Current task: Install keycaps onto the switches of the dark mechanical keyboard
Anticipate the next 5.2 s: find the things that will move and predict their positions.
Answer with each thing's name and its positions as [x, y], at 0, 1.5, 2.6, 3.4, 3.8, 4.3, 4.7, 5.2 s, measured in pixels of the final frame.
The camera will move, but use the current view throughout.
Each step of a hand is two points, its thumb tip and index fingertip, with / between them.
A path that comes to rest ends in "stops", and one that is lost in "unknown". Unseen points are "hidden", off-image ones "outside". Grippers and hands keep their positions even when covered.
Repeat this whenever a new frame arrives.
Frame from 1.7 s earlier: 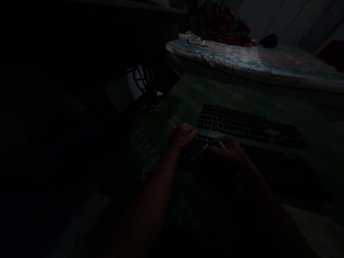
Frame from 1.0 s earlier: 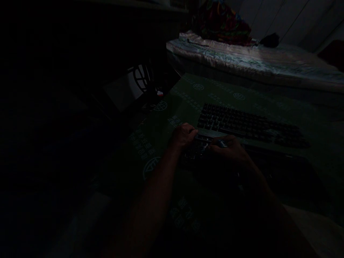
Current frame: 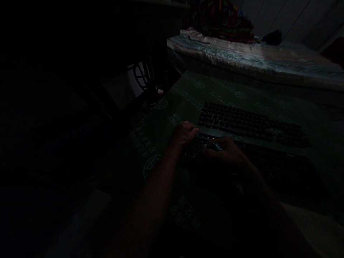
small blue-gray cloth: [217, 147] [213, 149] [218, 155] [226, 154] [225, 155] [223, 156] [226, 154] [225, 151]
right hand: [203, 152]/[207, 155] [201, 157]/[205, 160] [204, 157]/[207, 161] [208, 154]/[211, 160] [208, 156]/[210, 161] [210, 155]/[211, 159] [212, 154]/[213, 159] [211, 150]/[213, 155]

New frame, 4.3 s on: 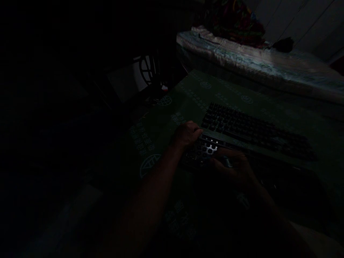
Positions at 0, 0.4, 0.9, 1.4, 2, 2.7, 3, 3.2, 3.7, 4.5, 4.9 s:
small blue-gray cloth: [227, 163] [231, 161] [230, 157] [225, 154] [233, 149] [232, 148] [224, 149] [231, 148] [231, 148] [231, 147] [238, 146]
right hand: [214, 160]/[214, 164] [216, 159]/[216, 164] [215, 154]/[216, 160] [212, 151]/[213, 154] [217, 146]/[218, 152] [218, 144]/[219, 149] [213, 146]/[213, 149] [217, 145]/[217, 149] [220, 145]/[221, 150] [221, 145]/[222, 149] [224, 145]/[226, 149]

